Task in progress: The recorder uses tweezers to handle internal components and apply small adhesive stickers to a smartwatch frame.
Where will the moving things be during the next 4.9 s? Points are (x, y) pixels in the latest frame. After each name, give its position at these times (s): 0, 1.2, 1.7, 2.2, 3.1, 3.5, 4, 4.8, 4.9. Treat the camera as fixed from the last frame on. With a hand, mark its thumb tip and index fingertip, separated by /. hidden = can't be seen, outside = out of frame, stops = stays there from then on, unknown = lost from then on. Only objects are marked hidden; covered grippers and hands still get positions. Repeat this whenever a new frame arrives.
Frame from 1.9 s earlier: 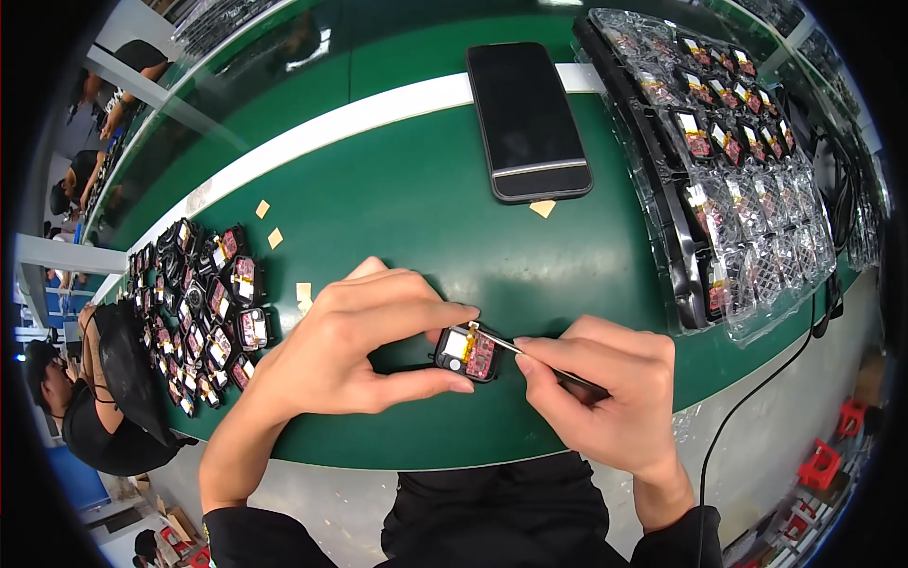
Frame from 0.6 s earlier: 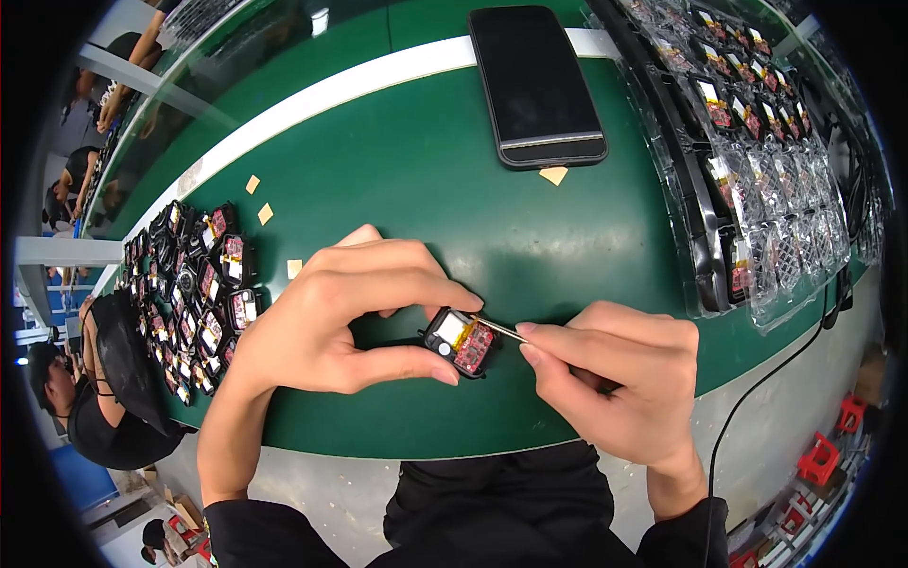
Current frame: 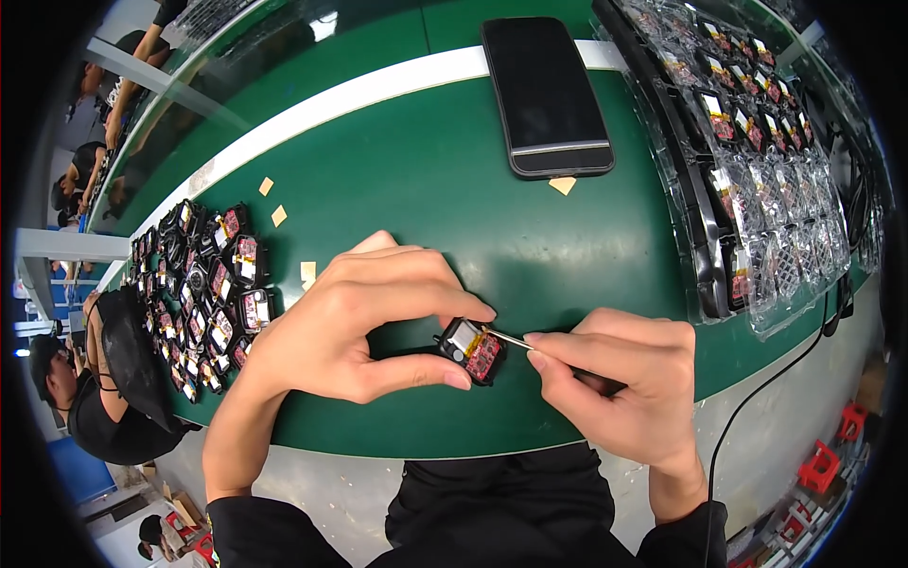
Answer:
metal tweezers: (550, 356) (581, 329) (562, 315) (569, 322) (571, 335) (589, 329) (585, 335) (554, 353) (555, 352)
black smartwatch frame with red circuit board: (471, 349) (453, 306) (820, 182) stops
black smartwatch frame with red circuit board: hidden hidden hidden hidden (279, 250) (443, 292) (456, 314) (475, 340) (473, 340)
left hand: (450, 394)/(475, 314) (450, 339)/(453, 275) (817, 211)/(819, 166) (485, 50)/(493, 16) (303, 269)/(308, 193) (442, 329)/(474, 247) (444, 352)/(460, 280) (465, 389)/(475, 302) (464, 390)/(470, 301)
right hand: (546, 358)/(539, 339) (560, 319)/(562, 296) (544, 314)/(541, 289) (555, 319)/(553, 296) (550, 332)/(554, 308) (569, 322)/(573, 295) (566, 330)/(566, 304) (541, 350)/(535, 328) (544, 352)/(540, 325)

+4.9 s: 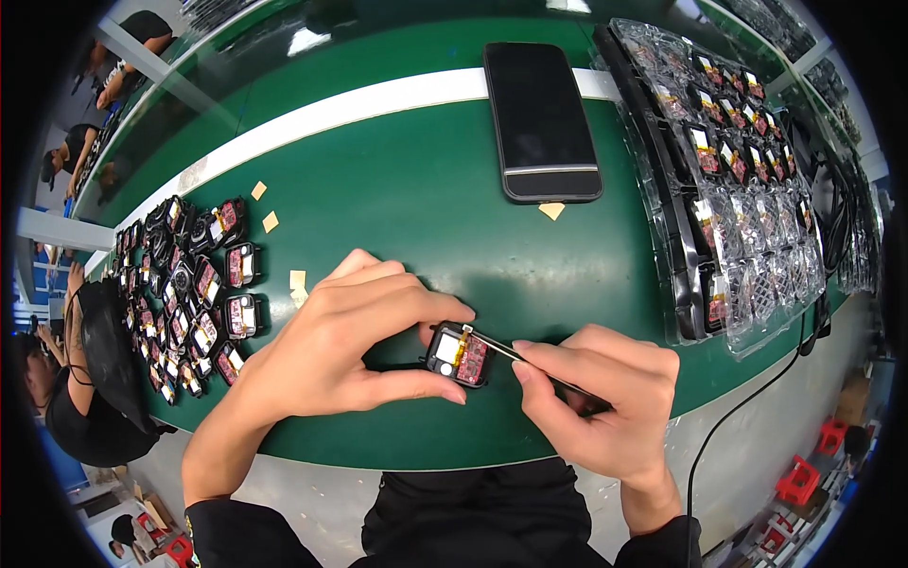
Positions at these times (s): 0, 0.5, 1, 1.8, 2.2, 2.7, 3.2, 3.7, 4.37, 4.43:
left hand: (449, 404)/(458, 318) (444, 405)/(453, 320) (434, 413)/(451, 331) (436, 417)/(453, 336) (441, 414)/(457, 344) (442, 406)/(460, 327) (445, 405)/(454, 329) (432, 415)/(449, 334) (436, 418)/(447, 344) (438, 418)/(447, 343)
right hand: (527, 369)/(525, 343) (525, 365)/(519, 343) (527, 367)/(520, 350) (522, 372)/(512, 356) (522, 378)/(516, 359) (533, 371)/(535, 349) (523, 372)/(520, 352) (526, 376)/(519, 360) stops

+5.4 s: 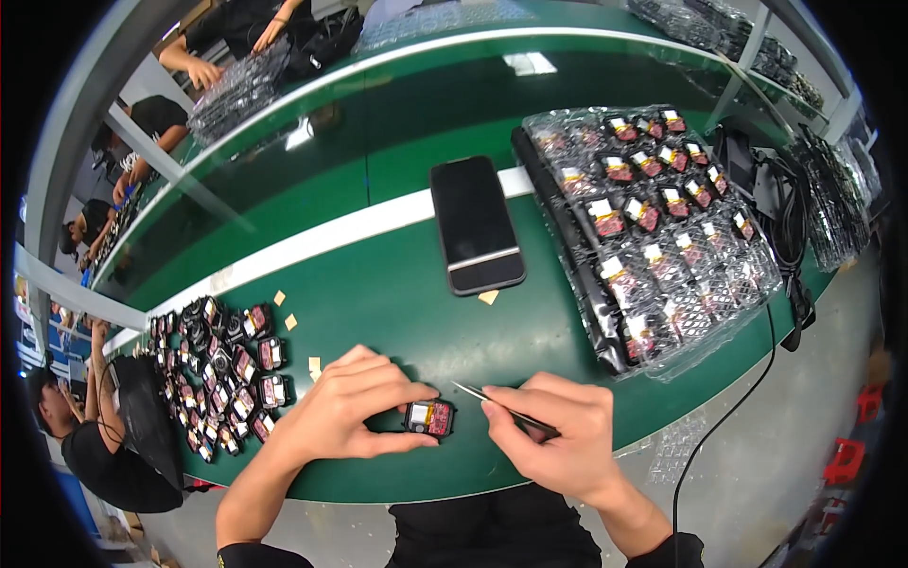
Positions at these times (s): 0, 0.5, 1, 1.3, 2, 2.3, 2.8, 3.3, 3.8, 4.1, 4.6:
metal tweezers: (506, 412) (502, 401) (499, 395) (499, 395) (500, 401) (506, 399) (518, 393) (518, 396) (517, 400) (511, 414) (497, 416)
black smartwatch frame with red circuit board: (428, 416) (408, 349) (707, 237) (711, 236) (722, 234) stops
black smartwatch frame with red circuit board: hidden hidden hidden hidden hidden hidden (394, 380) (443, 385) (445, 407) (446, 415) (444, 419)
left hand: (427, 440)/(431, 395) (417, 377)/(410, 319) (708, 265)/(709, 219) (706, 244)/(712, 205) (301, 369)/(295, 322) (276, 340)/(255, 307) (400, 403)/(406, 337) (435, 419)/(445, 351) (428, 440)/(437, 379) (435, 448)/(438, 387) (433, 459)/(437, 393)
right hand: (494, 406)/(488, 390) (488, 399)/(486, 382) (487, 398)/(483, 383) (486, 396)/(484, 380) (486, 403)/(484, 386) (488, 400)/(488, 384) (501, 392)/(499, 373) (504, 394)/(503, 375) (504, 397)/(502, 377) (503, 408)/(496, 390) (494, 420)/(487, 405)

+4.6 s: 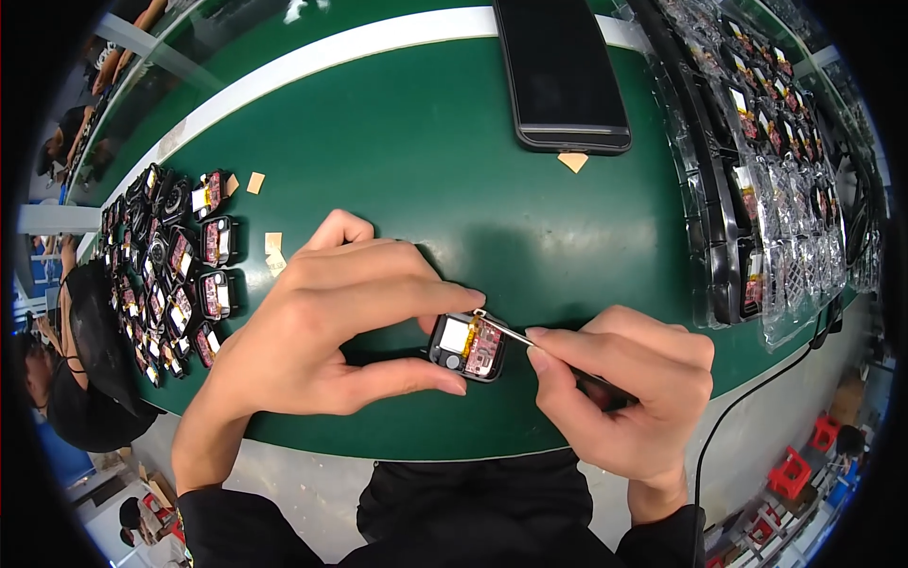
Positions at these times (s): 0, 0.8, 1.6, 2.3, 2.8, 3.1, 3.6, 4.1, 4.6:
metal tweezers: (553, 355) (540, 351) (541, 361) (565, 344) (557, 316) (581, 318) (568, 333) (591, 317) (561, 303)
black smartwatch frame with red circuit board: (468, 345) (461, 345) (457, 355) (435, 339) (801, 201) stops
black smartwatch frame with red circuit board: (209, 193) (209, 193) (209, 193) (209, 193) (209, 193) (209, 193) (220, 190) (404, 247) (474, 315)
left hand: (445, 405)/(464, 306) (441, 404)/(453, 304) (439, 411)/(452, 325) (423, 371)/(444, 304) (797, 235)/(809, 180) (741, 203)/(760, 170) (224, 202)/(220, 171) (401, 265)/(406, 216) (439, 335)/(445, 298)
right hand: (545, 357)/(545, 338) (543, 354)/(540, 332) (539, 367)/(538, 347) (546, 334)/(553, 311) (549, 313)/(545, 291) (559, 313)/(563, 289) (545, 327)/(549, 303) (584, 311)/(584, 297) (548, 305)/(553, 289)

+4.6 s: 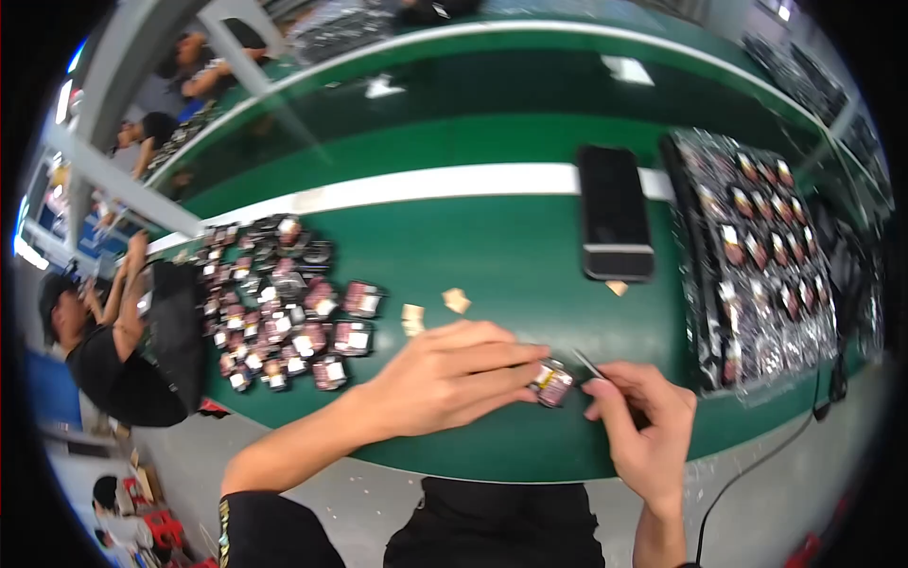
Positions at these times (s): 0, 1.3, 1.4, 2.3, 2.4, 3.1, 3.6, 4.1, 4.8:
metal tweezers: (606, 381) (599, 415) (598, 413) (589, 408) (588, 409) (588, 415) (590, 418) (592, 422) (584, 419)
black smartwatch frame with red circuit board: (550, 382) (543, 398) (543, 397) (539, 399) (538, 401) (536, 405) stops
left hand: (520, 397)/(532, 370) (519, 441)/(543, 370) (520, 440)/(542, 370) (515, 436)/(537, 368) (511, 441)/(537, 371) (509, 447)/(537, 379) (509, 450)/(537, 382) (510, 453)/(535, 391) (510, 456)/(528, 385)
right hand: (597, 382)/(601, 371) (587, 414)/(595, 405) (586, 413)/(595, 404) (588, 412)/(592, 395) (588, 413)/(590, 397) (587, 418)/(589, 402) stops

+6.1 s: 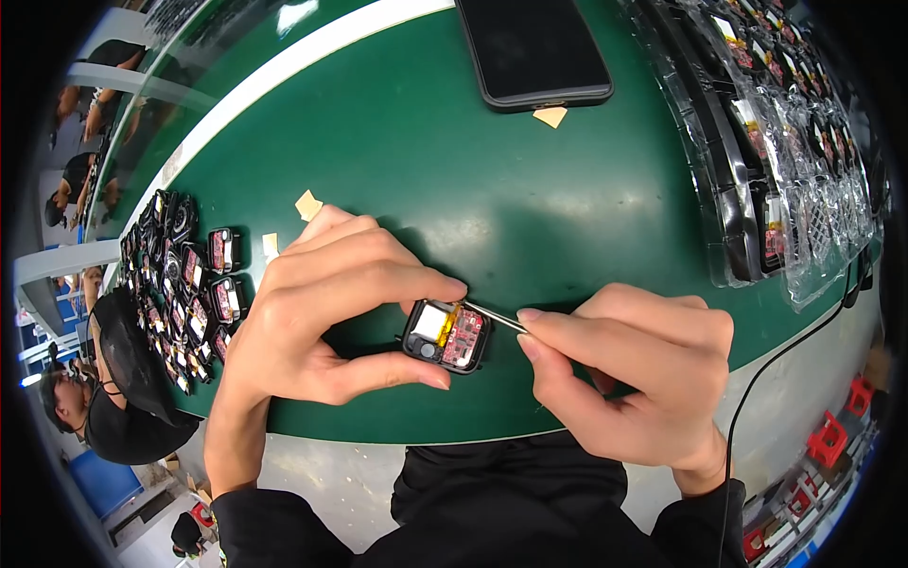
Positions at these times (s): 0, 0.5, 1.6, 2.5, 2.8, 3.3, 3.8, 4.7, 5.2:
metal tweezers: (536, 335) (514, 332) (571, 275) (578, 306) (558, 302) (588, 284) (591, 313) (542, 319) (531, 323)
black smartwatch frame with red circuit board: (447, 334) (444, 330) (864, 199) (859, 199) (859, 199) (859, 199) (859, 199) hidden hidden
black smartwatch frame with red circuit board: (224, 250) (224, 250) (224, 250) (224, 250) (239, 223) (409, 279) (440, 301) (451, 313) (446, 321)
left hand: (441, 396)/(438, 290) (439, 390)/(435, 283) (856, 223)/(861, 176) (248, 276)/(232, 221) (279, 229)/(267, 193) (432, 317)/(429, 203) (433, 350)/(451, 256) (447, 374)/(442, 269) (437, 375)/(440, 272)
right hand: (544, 343)/(543, 323) (541, 351)/(536, 334) (533, 272)/(529, 246) (553, 300)/(554, 276) (535, 296)/(536, 271) (571, 278)/(573, 252) (572, 299)/(573, 273) (544, 326)/(540, 299) (537, 323)/(526, 303)

